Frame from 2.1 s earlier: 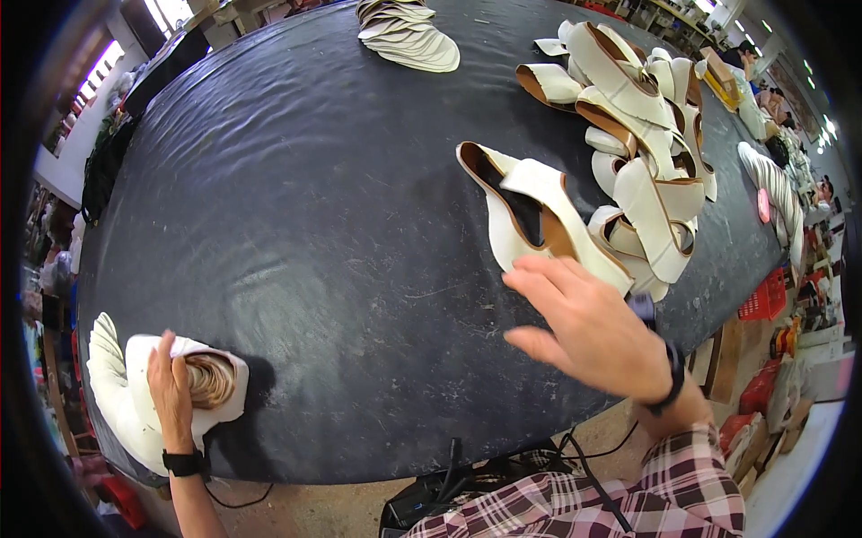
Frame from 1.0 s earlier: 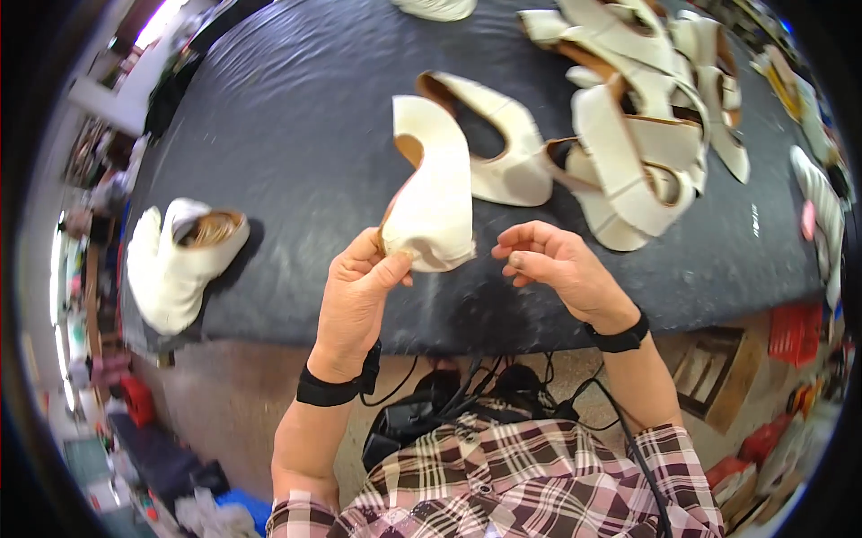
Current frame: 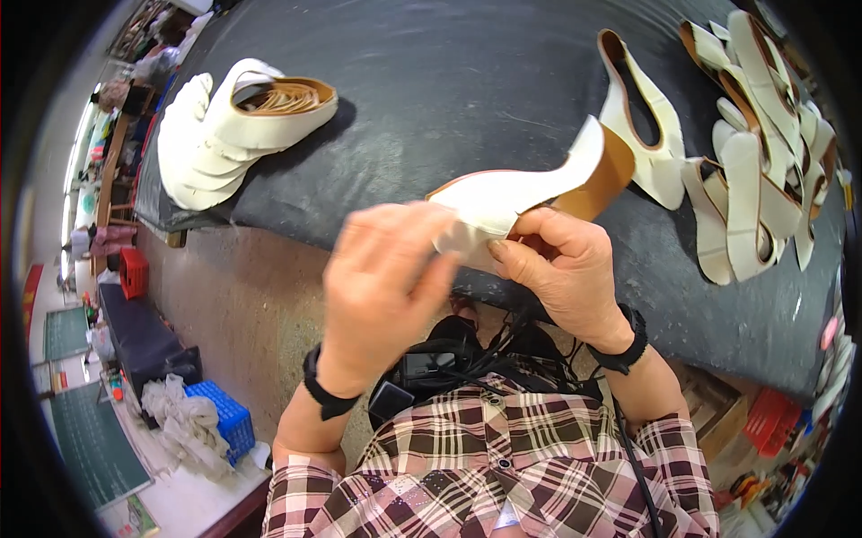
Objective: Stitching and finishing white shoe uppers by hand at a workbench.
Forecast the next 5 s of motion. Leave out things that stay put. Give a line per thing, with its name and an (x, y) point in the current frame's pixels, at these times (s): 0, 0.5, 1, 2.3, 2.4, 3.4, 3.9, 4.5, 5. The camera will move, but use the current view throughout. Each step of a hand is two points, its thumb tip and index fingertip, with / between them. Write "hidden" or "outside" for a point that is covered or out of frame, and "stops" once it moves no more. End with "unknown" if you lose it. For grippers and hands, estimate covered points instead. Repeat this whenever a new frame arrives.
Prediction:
white shoe upper with tan lining: (528, 191) (522, 213) (509, 182) (518, 257) (514, 255) (498, 257) (508, 239) (538, 209) (533, 207)
left hand: (443, 246)/(437, 194) (426, 247)/(425, 236) (441, 221)/(454, 180) (504, 291)/(511, 238) (504, 294)/(513, 241) (508, 299)/(512, 281) (527, 293)/(519, 277) (560, 249)/(543, 219) (558, 272)/(574, 251)
right hand: (495, 249)/(500, 242) (469, 255)/(470, 254) (565, 159)/(544, 166) (598, 222)/(591, 231) (595, 209)/(586, 218) (536, 250)/(536, 244) (554, 266)/(554, 259) (582, 262)/(593, 253) (565, 272)/(580, 272)

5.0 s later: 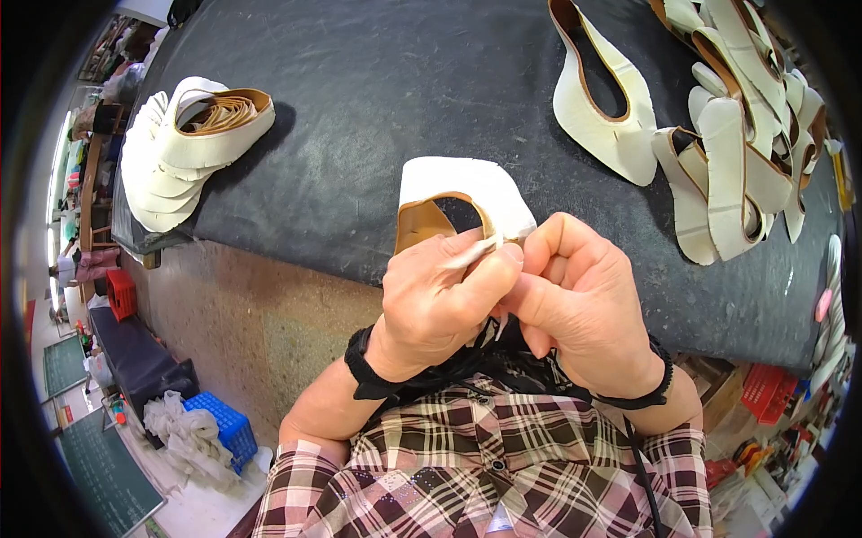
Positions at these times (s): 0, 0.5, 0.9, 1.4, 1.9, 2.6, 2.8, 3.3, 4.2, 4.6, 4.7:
white shoe upper with tan lining: (462, 204) (432, 197) (422, 198) (419, 196) (385, 222) (375, 211) (374, 210) (376, 223) (382, 219) (387, 239) (378, 233)
left hand: (504, 272)/(514, 251) (491, 273)/(504, 249) (482, 271)/(492, 261) (459, 247)/(460, 231) (386, 182)/(390, 184) (346, 169)/(363, 178) (345, 171)/(357, 180) (355, 168)/(362, 177) (363, 155)/(366, 165) (385, 220)/(354, 169) (397, 242)/(344, 166)
right hand: (502, 277)/(523, 274) (491, 281)/(458, 233) (469, 272)/(476, 261) (457, 172)/(457, 183) (403, 233)/(411, 237) (393, 246)/(381, 227) (401, 250)/(389, 236) (397, 273)/(377, 267) (389, 268)/(375, 259) (447, 186)/(443, 158) (394, 221)/(397, 199)

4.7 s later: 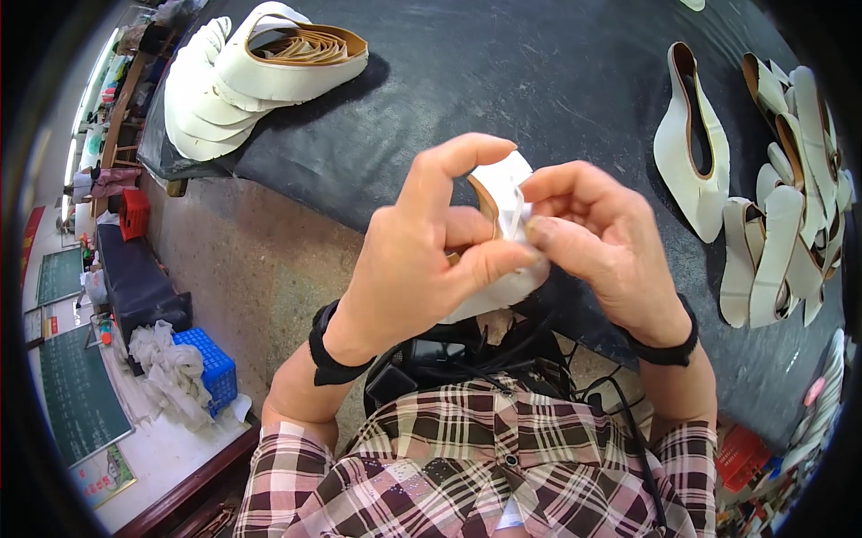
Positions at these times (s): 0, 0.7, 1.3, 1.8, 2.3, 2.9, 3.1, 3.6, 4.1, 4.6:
white shoe upper with tan lining: (504, 229) (494, 251) (477, 284) (464, 281) (341, 121) (317, 14) (307, 47) (323, 51) (311, 39) (314, 34)
left hand: (520, 244)/(486, 146) (503, 318)/(448, 200) (479, 346)/(466, 230) (459, 340)/(469, 223) (461, 287)/(388, 121) (361, 80)/(388, 41) (366, 113)/(382, 73) (308, 79)/(308, 49) (300, 70)/(305, 70) (302, 65)/(314, 53)
right hand: (530, 223)/(524, 197) (503, 264)/(500, 260) (499, 316)/(466, 246) (486, 284)/(470, 274) (542, 160)/(482, 196) outside (416, 46)/(438, 39) (394, 70)/(421, 56) (401, 69)/(432, 67) (367, 78)/(402, 61)

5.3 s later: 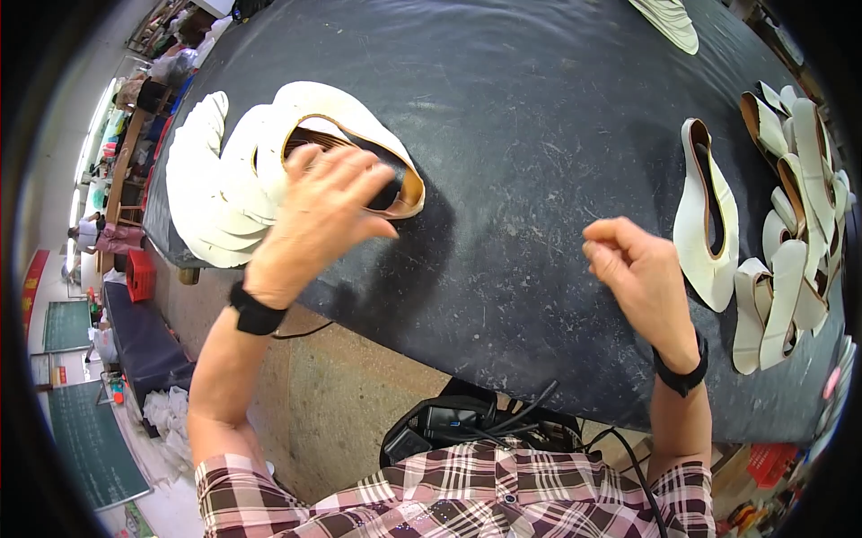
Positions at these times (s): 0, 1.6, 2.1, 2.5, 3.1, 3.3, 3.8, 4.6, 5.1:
white shoe upper with tan lining: (347, 141) (314, 153) (317, 154) (324, 164) stops
white shoe upper with tan lining: (706, 218) (706, 218) (706, 218) (666, 288) (619, 395) (613, 399) (592, 369) (615, 307) (615, 411)
left hand: (383, 234)/(386, 173) (405, 195)/(398, 200) (404, 210)/(387, 186) (618, 364)/(673, 305) (606, 404)/(595, 388) (583, 420)/(576, 399) (531, 417)/(551, 407) (463, 375)/(477, 324) (617, 393)/(629, 361)
right hand: (597, 247)/(594, 239) (401, 168)/(412, 166) (593, 166)/(623, 159) (661, 319)/(655, 315) (686, 400)/(678, 379) (612, 445)/(598, 421) (558, 412)/(559, 400) (654, 324)/(625, 300) (681, 345)/(672, 328)

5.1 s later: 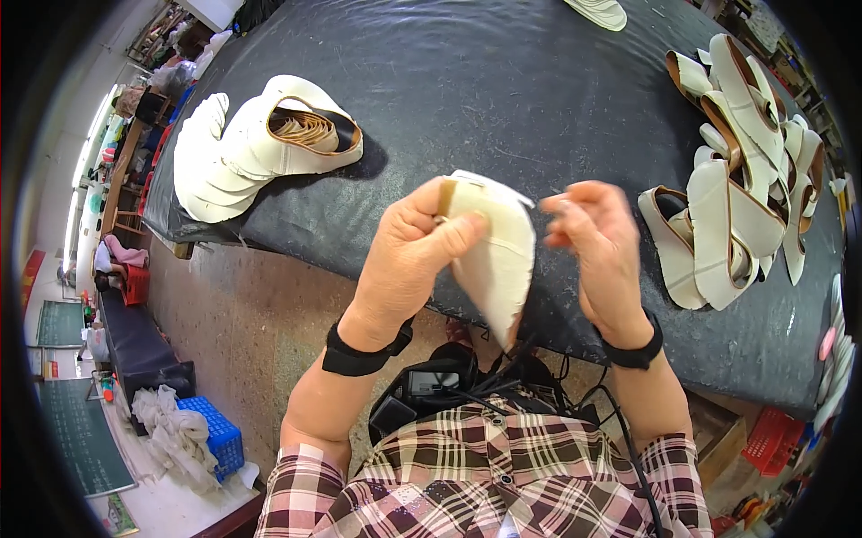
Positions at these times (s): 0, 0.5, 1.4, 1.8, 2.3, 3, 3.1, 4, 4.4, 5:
white shoe upper with tan lining: (490, 249) (495, 276) (468, 289) (467, 283) (469, 288) (461, 299) (461, 300) (461, 296) (454, 298) (456, 291)
left hand: (480, 222)/(493, 202) (487, 230)/(496, 203) (473, 299)/(487, 250) (468, 290)/(484, 243) (463, 301)/(476, 261) (483, 310)/(484, 289) (482, 308)/(484, 286) (478, 314)/(480, 284) (471, 306)/(476, 292) (471, 289)/(476, 285)
right hand: (566, 211)/(556, 201) (547, 279)/(557, 270) (526, 349)/(530, 218) (490, 315)/(501, 236) (521, 288)/(531, 285) (518, 294)/(518, 286) (518, 299)/(516, 289) (511, 287)/(513, 284) (502, 280)/(505, 283) (510, 289)/(509, 274)

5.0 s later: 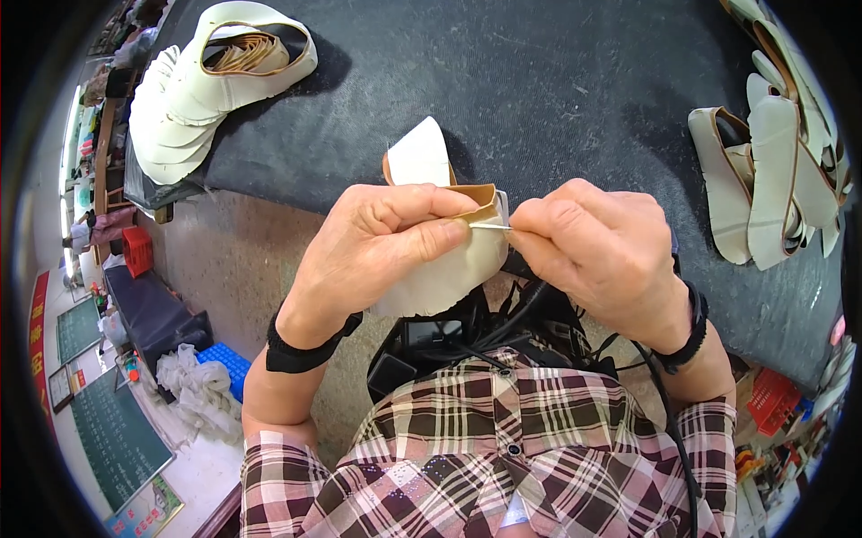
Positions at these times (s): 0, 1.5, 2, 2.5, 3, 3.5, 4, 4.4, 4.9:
white shoe upper with tan lining: (447, 231) (458, 197) (490, 174) (476, 173) (459, 212) (502, 209) (476, 179) (460, 192) (435, 209)
left hand: (466, 235)/(475, 224) (494, 252)/(480, 235) (525, 221)/(483, 177) (501, 239)/(520, 224) (449, 184)/(441, 154) (494, 132)/(502, 145) (460, 112)/(465, 129) (455, 132)/(453, 132) (486, 294)/(457, 244)
right hand: (524, 235)/(523, 215) (538, 224)/(540, 221) (557, 278)/(575, 266) (599, 175)/(590, 181) (485, 217)/(503, 195) (515, 260)/(527, 260) (472, 284)/(450, 268) (487, 320)/(472, 313) (500, 259)/(500, 259)

